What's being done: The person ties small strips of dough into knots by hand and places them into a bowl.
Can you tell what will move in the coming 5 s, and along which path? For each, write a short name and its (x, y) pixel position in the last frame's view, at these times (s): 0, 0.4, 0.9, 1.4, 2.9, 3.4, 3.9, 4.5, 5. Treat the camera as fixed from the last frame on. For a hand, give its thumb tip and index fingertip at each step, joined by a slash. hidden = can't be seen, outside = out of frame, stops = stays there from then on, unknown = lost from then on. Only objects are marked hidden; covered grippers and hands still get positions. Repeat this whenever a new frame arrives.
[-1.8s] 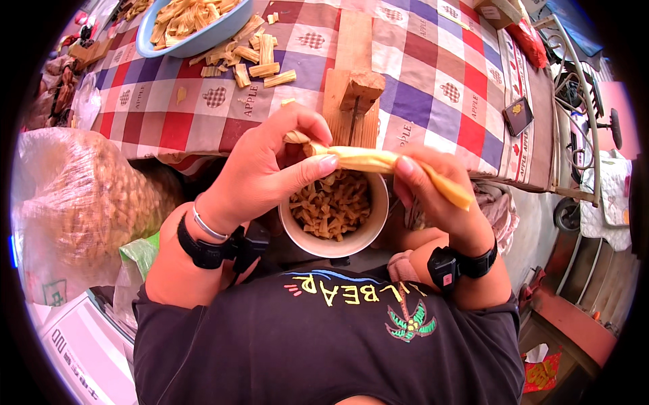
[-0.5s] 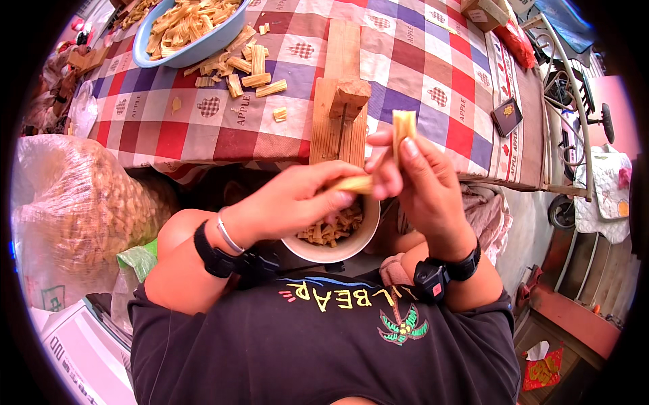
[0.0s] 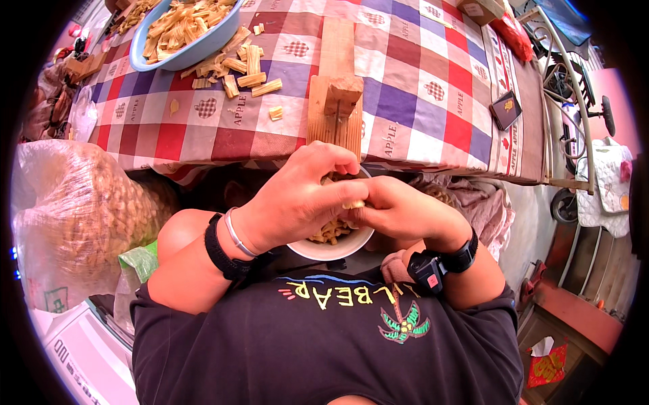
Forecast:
short yellow dough strip: (352, 204) (372, 158) (368, 175) (369, 185) (360, 165) (356, 181) (359, 186) (344, 167) (335, 138)
left hand: (340, 198)/(362, 186) (341, 166)/(339, 171) (337, 184)/(346, 158) (345, 193)/(350, 176) (345, 174)/(345, 163) (341, 171)/(345, 183) (344, 188)/(342, 197) (317, 157)/(322, 166) (322, 139)/(316, 136)
right hand: (342, 212)/(335, 208) (348, 163)/(344, 164) (354, 180)/(350, 165) (366, 197)/(367, 181) (353, 169)/(356, 154) (351, 189)/(352, 162) (355, 186)/(348, 165) (375, 158)/(370, 144) (353, 134)/(354, 131)

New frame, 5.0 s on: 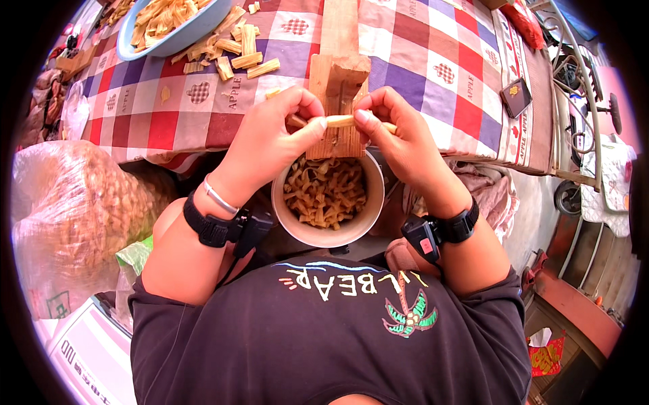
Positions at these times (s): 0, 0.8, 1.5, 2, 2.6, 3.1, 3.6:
bunch of long knotted dough strips: hidden hidden hidden hidden hidden (450, 220) (442, 202)
left hand: (323, 123)/(317, 120) (317, 135)/(313, 140) (296, 130)/(298, 136) (302, 127)/(302, 135) (300, 126)/(303, 136) (268, 117)/(272, 128) (294, 103)/(298, 114)
right hand: (357, 118)/(359, 115) (370, 171)/(371, 168) (343, 205)/(329, 185) (352, 189)/(341, 168) (435, 180)/(426, 156) (434, 246)/(427, 247) (420, 226)/(437, 211)

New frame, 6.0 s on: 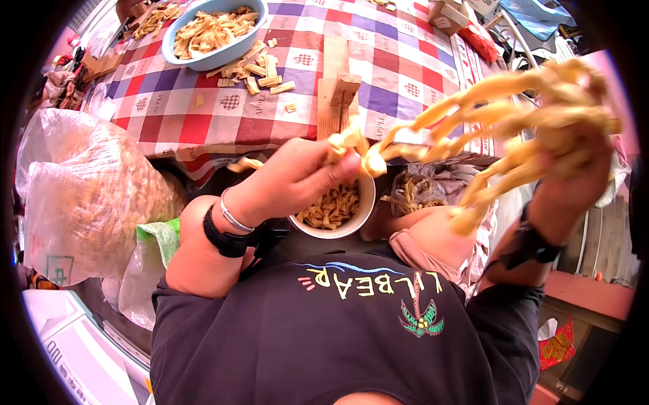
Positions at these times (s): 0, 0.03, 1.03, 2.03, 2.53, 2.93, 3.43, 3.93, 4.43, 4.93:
bunch of long knotted dough strips: (522, 116) (504, 128) (330, 165) stops
long knotted dough strip: (355, 147) (354, 150) (338, 129) (322, 112) (349, 115) (357, 122) (340, 119) (312, 109) (338, 123) (333, 120)
left hand: (356, 164)/(345, 174) (353, 174)/(340, 180) (331, 130)/(326, 131) (305, 113)/(322, 111) (334, 119)/(331, 118) (342, 132)/(336, 143) (327, 123)/(321, 131) (325, 114)/(318, 116) (335, 119)/(334, 122) (332, 118)/(327, 114)
right hand: (603, 130)/(576, 76) (568, 142)/(537, 80) (363, 127)/(365, 133) (364, 112)/(360, 122) (354, 123)/(348, 127) (347, 127)/(347, 131) (354, 113)/(355, 114) (349, 128)/(350, 134) (354, 124)/(352, 138) (348, 120)/(341, 118)

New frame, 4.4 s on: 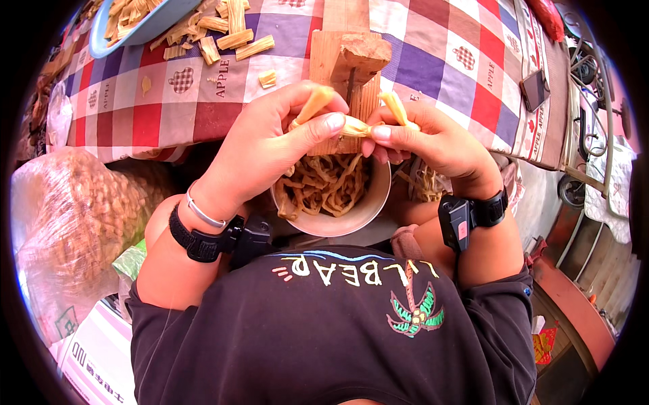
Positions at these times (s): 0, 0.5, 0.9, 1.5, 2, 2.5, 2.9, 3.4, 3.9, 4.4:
long knotted dough strip: (345, 126) (340, 106) (341, 102) (305, 103) (350, 112) (355, 123) (357, 111) (393, 145) (364, 125) (346, 108)
handful of short dough knots: (398, 111) (385, 96) (387, 91) (388, 128) (387, 139) (393, 121) (382, 104) (401, 98) (428, 90) (411, 96)
left hand: (339, 123)/(338, 122) (336, 108)/(330, 97) (345, 106)/(339, 90) (297, 90)/(324, 89) (355, 140)/(357, 123) (344, 128)/(345, 120) (340, 115)/(338, 111) (238, 55)/(231, 40) (351, 132)/(350, 138) (324, 113)/(318, 112)
right hand: (374, 133)/(368, 149) (366, 108)/(354, 100) (375, 103)/(368, 106) (357, 142)/(363, 137) (352, 156)/(358, 130) (370, 133)/(371, 124) (369, 116)/(364, 110) (382, 107)/(376, 112) (393, 94)/(387, 95) (378, 102)/(379, 100)

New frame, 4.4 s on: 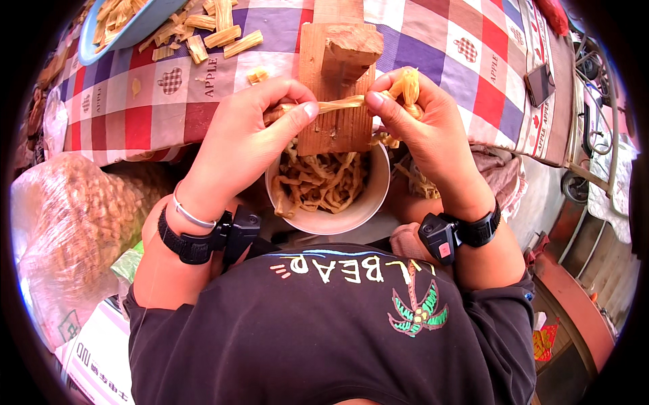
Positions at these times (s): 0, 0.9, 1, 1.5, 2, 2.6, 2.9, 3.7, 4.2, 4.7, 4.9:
long knotted dough strip: (337, 104) (347, 115) (345, 116) (347, 108) (345, 108) (368, 143) (341, 111) (403, 179) (348, 137) (339, 109) (334, 106)
handful of short dough knots: (408, 90) (375, 122) (380, 118) (386, 105) (382, 103) (418, 101) (409, 99) hidden hidden hidden hidden
left hand: (313, 111)/(308, 110) (337, 144)/(331, 142) (337, 145)/(326, 144) (328, 113)/(325, 98) (325, 113)/(322, 104) (350, 151)/(349, 140) (318, 123)/(314, 117) (374, 202)/(375, 147) (337, 148)/(337, 151) (316, 115)/(310, 126) (318, 111)/(308, 117)
right hand: (371, 97)/(373, 95) (355, 130)/(335, 124) (357, 125)/(338, 124) (357, 115)/(354, 118) (353, 112)/(359, 109) (368, 111)/(364, 107) (365, 105)/(368, 101) (448, 100)/(339, 118) (358, 130)/(362, 114) (366, 105)/(372, 94) (359, 102)/(362, 92)

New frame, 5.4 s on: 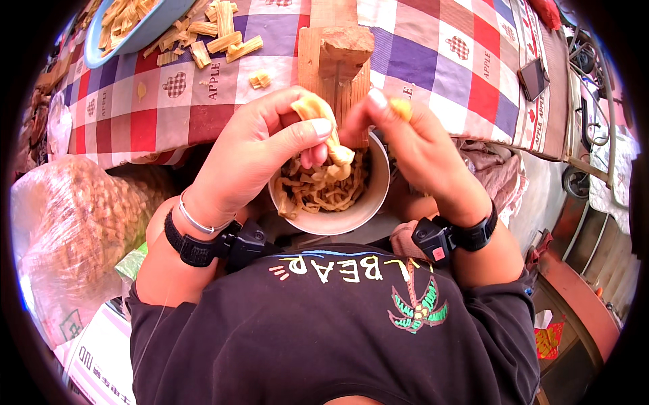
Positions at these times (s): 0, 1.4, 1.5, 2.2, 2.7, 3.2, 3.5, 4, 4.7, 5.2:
long knotted dough strip: (324, 132) (350, 129) (336, 114) (299, 92) (335, 113) (332, 103) (326, 110) (331, 127) (334, 106) (261, 88)
handful of short dough knots: (401, 109) (404, 82) (406, 82) (398, 89) (400, 98) (402, 91) (378, 91) (378, 134) (406, 101) (399, 108)
left hand: (328, 121)/(330, 124) (335, 140)/(337, 152) (319, 120)/(317, 127) (293, 98)/(311, 86) (322, 124)/(315, 125) (317, 108)/(308, 109) (317, 115)/(307, 110) (328, 125)/(329, 116) (317, 114)/(309, 114) (292, 94)/(290, 95)
right hand: (374, 98)/(362, 133) (370, 93)/(377, 94) (368, 90)/(377, 93) (366, 96)/(367, 97) (363, 101)/(362, 100) (372, 86)/(371, 89) (354, 92)/(366, 93) (343, 144)/(332, 133) (373, 96)/(373, 90) (373, 117)/(361, 111)

